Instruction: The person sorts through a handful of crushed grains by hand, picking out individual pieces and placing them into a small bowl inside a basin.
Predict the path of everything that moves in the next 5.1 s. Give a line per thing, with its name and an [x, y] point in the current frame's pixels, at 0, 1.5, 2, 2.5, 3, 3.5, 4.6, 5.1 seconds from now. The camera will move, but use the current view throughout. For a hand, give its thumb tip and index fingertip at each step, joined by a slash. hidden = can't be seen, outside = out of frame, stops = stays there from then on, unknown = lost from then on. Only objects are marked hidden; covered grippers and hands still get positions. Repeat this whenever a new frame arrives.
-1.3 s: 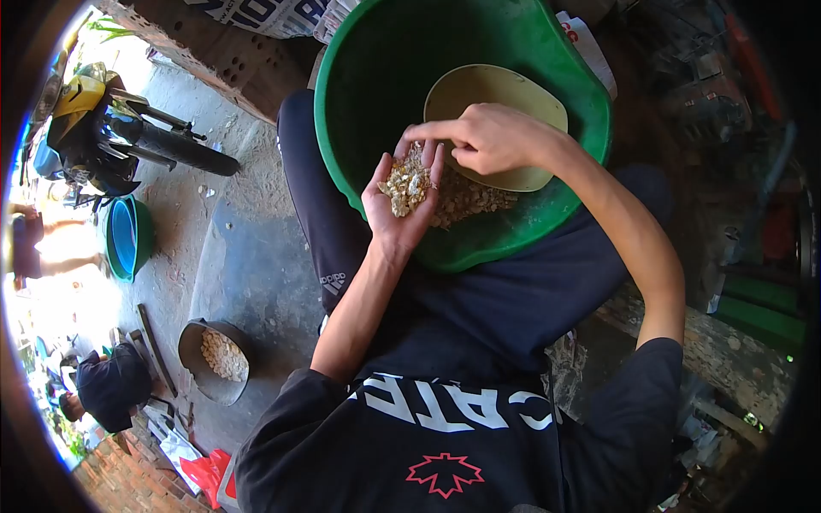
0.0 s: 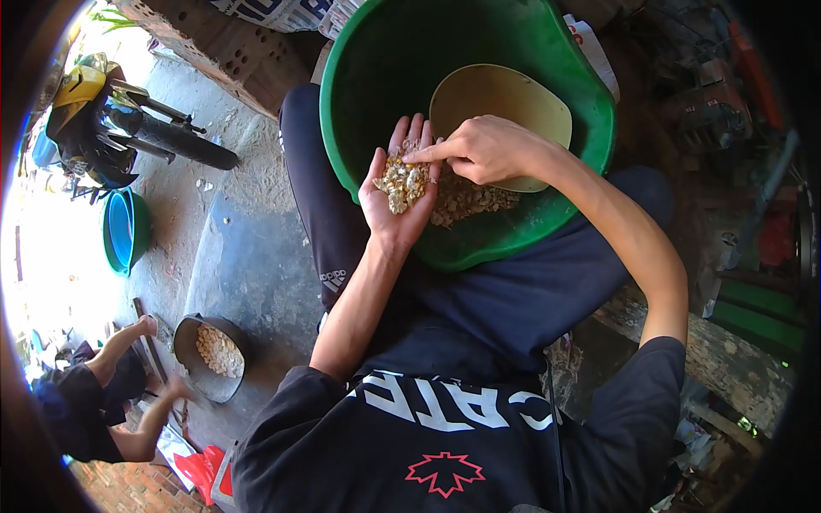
handful of crushed grains: hidden [406, 182] [409, 184] [412, 186] [414, 186] [414, 188] [424, 194] [428, 195]
right hand: [457, 162]/[409, 163] [475, 106]/[477, 101] [491, 104]/[494, 103] [432, 159]/[425, 154] [427, 160]/[424, 155] stops

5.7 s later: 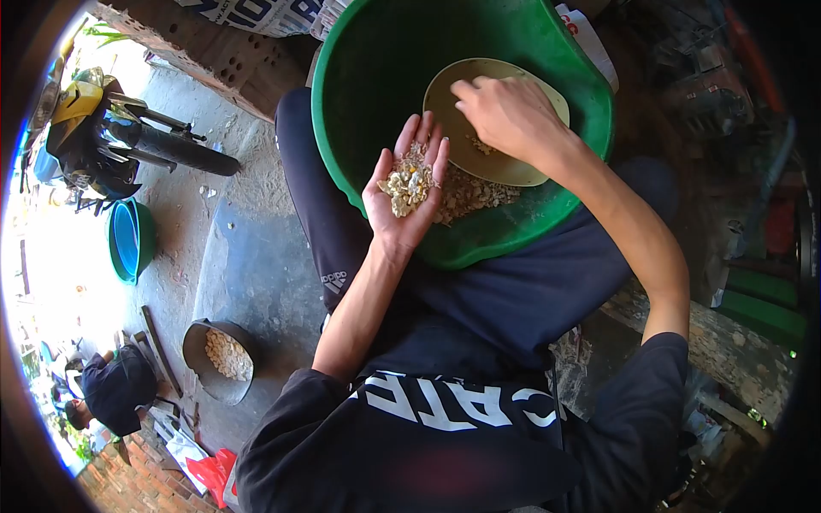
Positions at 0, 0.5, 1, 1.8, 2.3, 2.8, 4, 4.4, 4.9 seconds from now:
right hand: [464, 105]/[460, 90] [423, 160]/[400, 157] [424, 166]/[412, 161] [421, 147]/[422, 140] [431, 146]/[429, 142] [424, 133]/[419, 127] [432, 153]/[425, 149] [429, 163]/[423, 161] [430, 159]/[433, 152]

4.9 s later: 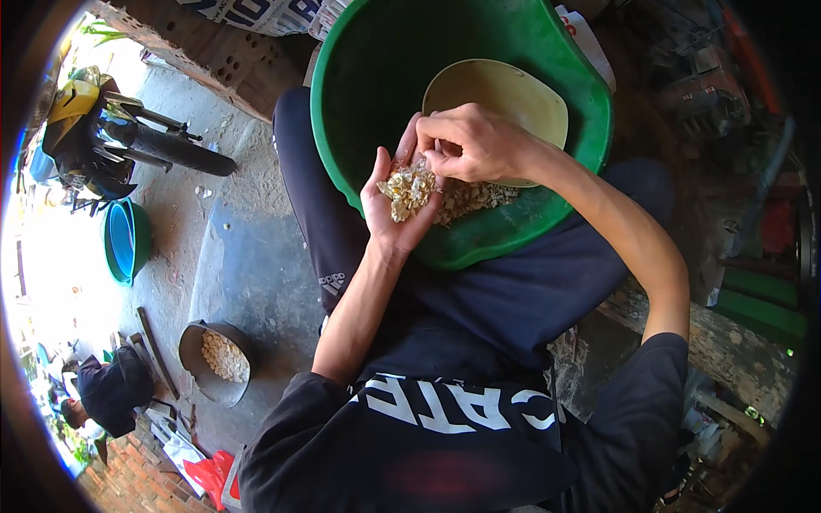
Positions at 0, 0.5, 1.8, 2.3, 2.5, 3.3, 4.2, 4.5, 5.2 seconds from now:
right hand: [431, 160]/[434, 153] [449, 134]/[449, 120] [461, 114]/[457, 102] [424, 177]/[413, 164] [421, 181]/[415, 171] [448, 125]/[440, 105] [417, 180]/[411, 171] [414, 176]/[408, 168] [439, 123]/[436, 121]

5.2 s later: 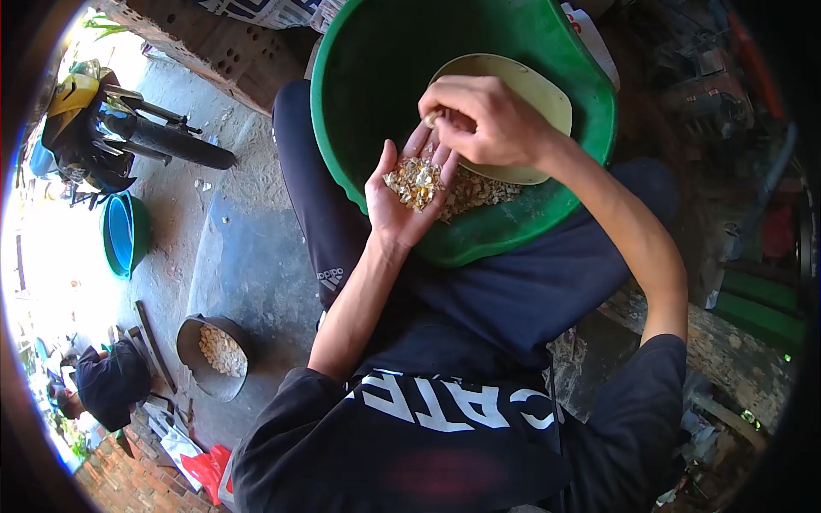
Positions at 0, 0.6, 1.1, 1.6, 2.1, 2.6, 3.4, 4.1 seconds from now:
left hand: [383, 138]/[429, 117] [381, 140]/[433, 116] [380, 136]/[435, 111] [383, 136]/[426, 109] [385, 140]/[421, 110] [384, 134]/[427, 110] [395, 141]/[433, 124] [397, 136]/[445, 116]
right hand: [442, 117]/[439, 115] [436, 169]/[424, 153] [429, 176]/[423, 167] [486, 95]/[477, 90] [500, 82]/[482, 79] [475, 151]/[473, 143] [431, 131]/[435, 127] [406, 185]/[409, 176]

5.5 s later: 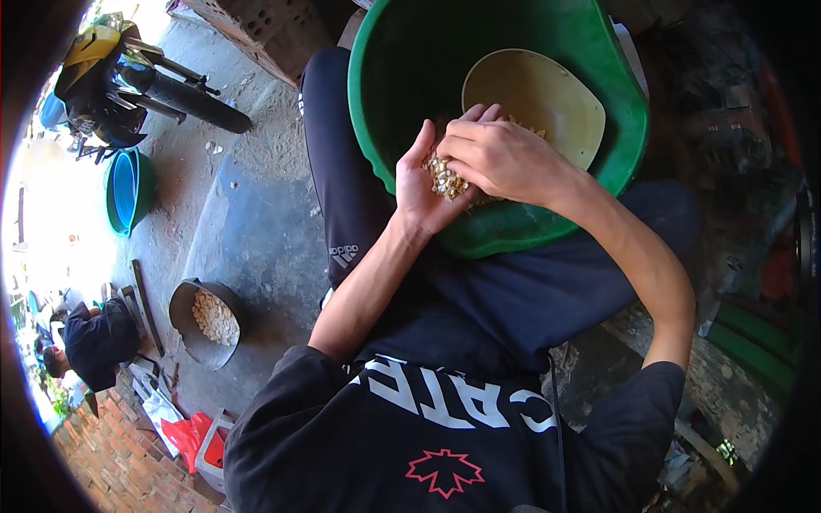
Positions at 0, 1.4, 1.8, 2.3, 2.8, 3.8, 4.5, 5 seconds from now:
right hand: [454, 165]/[449, 155] [513, 101]/[516, 98] [462, 150]/[453, 147] [456, 164]/[449, 160] [468, 150]/[463, 145] [470, 150]/[462, 144] [454, 173]/[446, 167] [452, 174]/[450, 168]

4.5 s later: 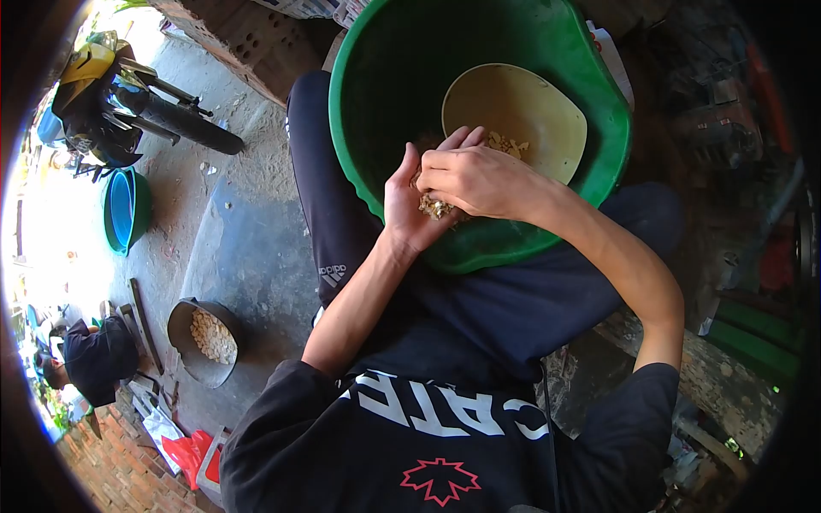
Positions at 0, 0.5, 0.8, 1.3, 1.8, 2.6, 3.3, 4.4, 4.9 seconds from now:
right hand: [435, 192]/[426, 186] [433, 193]/[430, 187] [433, 185]/[433, 181] [510, 155]/[514, 151] [437, 191]/[427, 180] [490, 124]/[492, 117] [463, 151]/[463, 144] [494, 110]/[491, 100] [432, 197]/[427, 189]

